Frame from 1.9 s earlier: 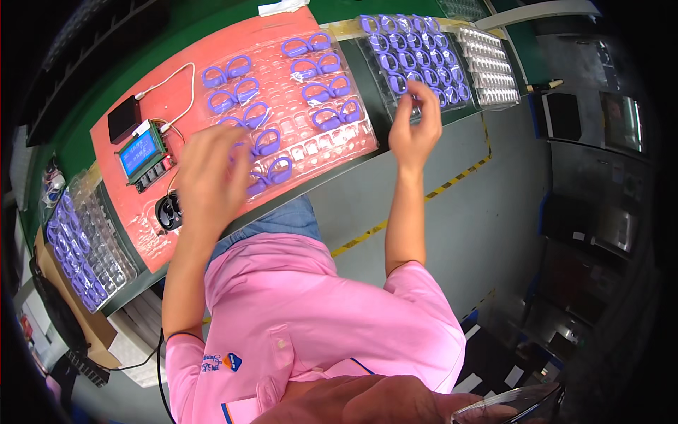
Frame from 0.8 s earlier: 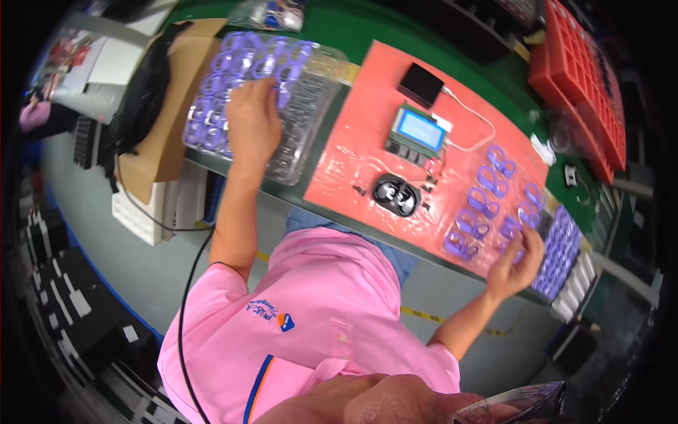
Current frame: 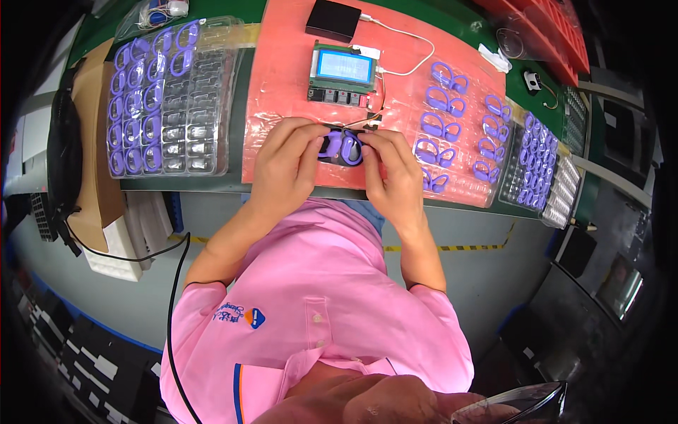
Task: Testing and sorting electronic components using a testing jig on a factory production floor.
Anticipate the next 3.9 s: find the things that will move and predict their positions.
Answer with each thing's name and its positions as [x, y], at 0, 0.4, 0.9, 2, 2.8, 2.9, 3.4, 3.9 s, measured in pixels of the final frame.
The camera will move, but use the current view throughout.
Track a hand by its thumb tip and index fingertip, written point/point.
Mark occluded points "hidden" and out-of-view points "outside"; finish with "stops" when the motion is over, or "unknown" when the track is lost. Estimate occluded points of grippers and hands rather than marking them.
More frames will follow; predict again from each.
purple ear-hook earbud: [332, 145] [339, 136] [345, 125] [344, 117] [481, 191] [509, 208] [521, 218] [529, 224]
purple ear-hook earbud: [352, 149] [356, 141] [358, 128] [360, 118] [585, 244] [572, 243] [557, 245] [557, 243]
left hand: [313, 141]/[320, 129] [325, 154]/[328, 133] [329, 157]/[333, 135] [335, 163]/[336, 135] [374, 161]/[391, 144] [400, 170]/[419, 156] [464, 196]/[479, 190] [463, 203]/[474, 197]
right hand: [369, 148]/[365, 135] [360, 152]/[358, 135] [345, 154]/[349, 135] [345, 154]/[352, 139] [473, 190]/[483, 184] [482, 199]/[490, 194] [473, 198]/[480, 189] [472, 200]/[479, 190]

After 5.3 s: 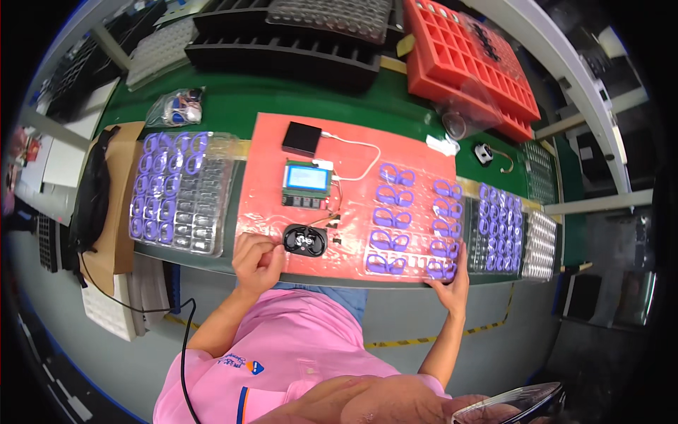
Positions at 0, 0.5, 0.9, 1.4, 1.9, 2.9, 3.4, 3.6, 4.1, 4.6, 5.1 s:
clear tray of paired purple earbuds: [416, 223] [439, 213] [353, 166] [269, 139] [231, 144] [212, 146] [205, 148] [213, 148] [233, 151] [230, 151] [227, 150]
empty clear plastic tray: [328, 15] [328, 15] [328, 15] [328, 15] [328, 7] [385, 203] [385, 203] hidden hidden hidden hidden
left hand: [276, 244]/[273, 247] [277, 243]/[272, 246] [275, 260]/[272, 206] [202, 218]/[213, 180] [161, 221]/[168, 189] [175, 228]/[172, 197] [171, 230]/[168, 199] [177, 228]/[176, 197] [195, 226]/[194, 196] stops
right hand: [422, 280]/[462, 242] [444, 278]/[487, 241] [401, 243]/[453, 190] [325, 223]/[369, 138] [365, 37]/[382, 27] [459, 223]/[477, 209] [437, 234]/[463, 215] [425, 241]/[453, 226] [333, 229]/[374, 159] [311, 222]/[339, 153] [299, 223]/[340, 140]

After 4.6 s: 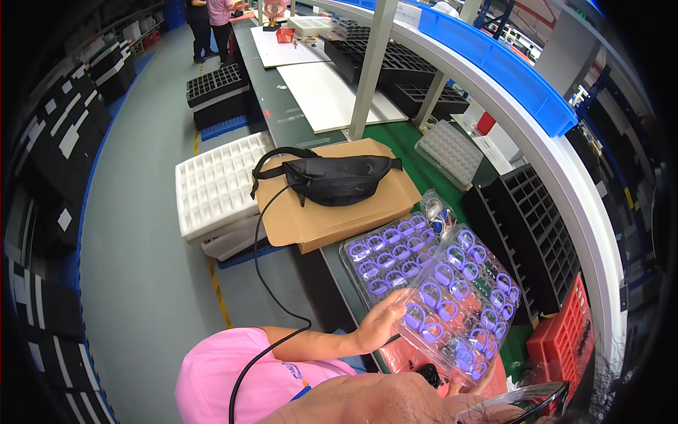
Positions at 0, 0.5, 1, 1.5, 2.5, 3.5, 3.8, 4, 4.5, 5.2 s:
clear tray of paired purple earbuds: [463, 303] [464, 302] [467, 302] [474, 307] [477, 311] [481, 313] [482, 313] [483, 312] [493, 314] [502, 315]
left hand: [399, 308]/[414, 292] [401, 310]/[416, 294] [403, 314]/[416, 295] [413, 318]/[425, 299] [420, 324]/[433, 304] [424, 327]/[438, 304] [424, 326]/[437, 305] [421, 320]/[434, 305] [407, 363]/[397, 362] [397, 366]/[382, 364]
right hand: [454, 376]/[492, 356] [452, 373]/[501, 352] [455, 371]/[504, 351] [463, 371]/[506, 355] [463, 374]/[514, 356] [473, 369]/[518, 354] [480, 363]/[520, 348] [479, 372]/[516, 357] [483, 367]/[515, 364] [496, 362]/[526, 359]

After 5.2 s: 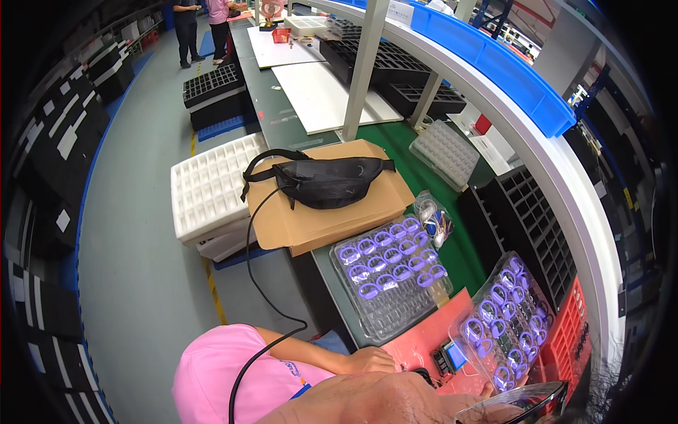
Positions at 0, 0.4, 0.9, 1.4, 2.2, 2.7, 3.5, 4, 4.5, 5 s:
purple ear-hook earbud: [425, 279] [425, 279] [425, 279] [425, 279] [425, 279] [425, 279] [431, 281] [416, 357] [415, 374] [415, 381]
purple ear-hook earbud: hidden hidden hidden hidden hidden hidden hidden outside [436, 401] [423, 392]
clear tray of paired purple earbuds: [506, 322] [508, 319] [537, 324] [559, 292] [558, 260] [556, 265] stops
left hand: [395, 376]/[379, 373] [395, 376]/[378, 373] [387, 382]/[377, 380] [383, 385]/[372, 382] [386, 390]/[372, 386] [424, 307]/[420, 304] [431, 278]/[436, 273] [415, 349]/[420, 346] [414, 366]/[419, 365] [408, 387]/[424, 376]
right hand: [499, 371]/[530, 367] [499, 367]/[530, 363] [519, 365]/[554, 364] [555, 317]/[574, 322] [551, 291]/[570, 292] [566, 323]/[575, 321] outside outside [442, 405]/[446, 403] [437, 409]/[454, 403]

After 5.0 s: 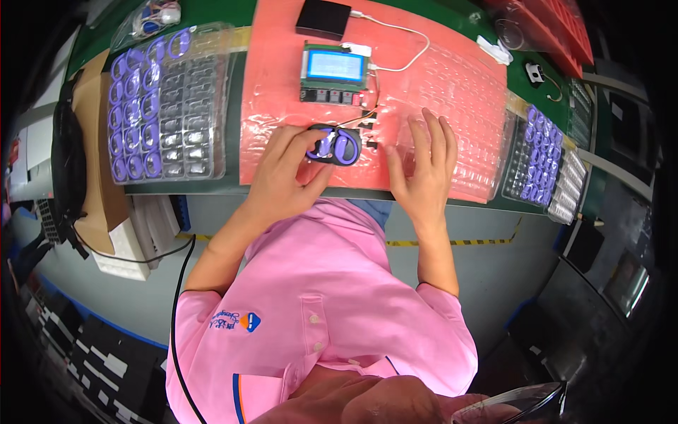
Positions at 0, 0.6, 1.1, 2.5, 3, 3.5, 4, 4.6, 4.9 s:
purple ear-hook earbud: [322, 145] [323, 145] [323, 147] [349, 110] [440, 71] stops
purple ear-hook earbud: [346, 147] [346, 147] [342, 148] [464, 94] [448, 75] [448, 80] [456, 80] stops
left hand: [322, 160]/[320, 134] [327, 165]/[323, 135] [327, 166]/[323, 138] [345, 125]/[350, 99] [429, 72]/[441, 60] [419, 84]/[432, 68] [339, 73]/[324, 79] [170, 81]/[161, 77] [168, 59]/[164, 49]
right hand: [398, 145]/[410, 122] [364, 165]/[373, 144] [340, 154]/[343, 137] [456, 104]/[465, 89] [449, 90]/[450, 76] [445, 89]/[448, 76] [494, 97]/[499, 90] [535, 139]/[537, 135] [543, 128]/[545, 127]

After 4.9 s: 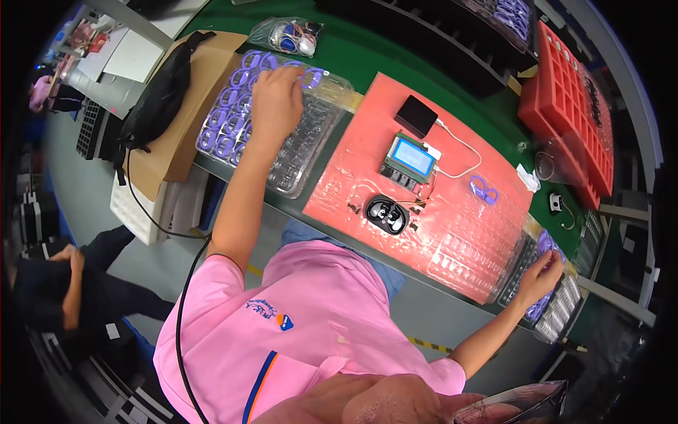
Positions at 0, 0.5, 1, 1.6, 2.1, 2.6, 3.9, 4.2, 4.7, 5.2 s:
purple ear-hook earbud: [311, 78] [321, 70] [387, 206] [392, 210] [390, 213] [397, 214] [385, 217] [383, 215] [408, 200] hidden
purple ear-hook earbud: [551, 258] [466, 222] [408, 216] [406, 217] [402, 219] [407, 214] [392, 218] [392, 219] [473, 217] [477, 212]
left hand: [299, 83]/[300, 73] [314, 77]/[320, 66] [386, 198]/[391, 192] [388, 203]/[391, 197] [386, 205]/[391, 197] [393, 216]/[395, 205] [379, 224]/[390, 205] [379, 223]/[388, 204] [398, 207]/[407, 192] [461, 207]/[476, 201]
right hand: [548, 252]/[551, 251] [476, 228]/[478, 221] [416, 217]/[415, 206] [415, 219]/[420, 211] [411, 218]/[413, 207] [406, 214]/[407, 205] [392, 220]/[398, 210] [390, 220]/[397, 210] [466, 224]/[476, 217] [477, 224]/[484, 212]

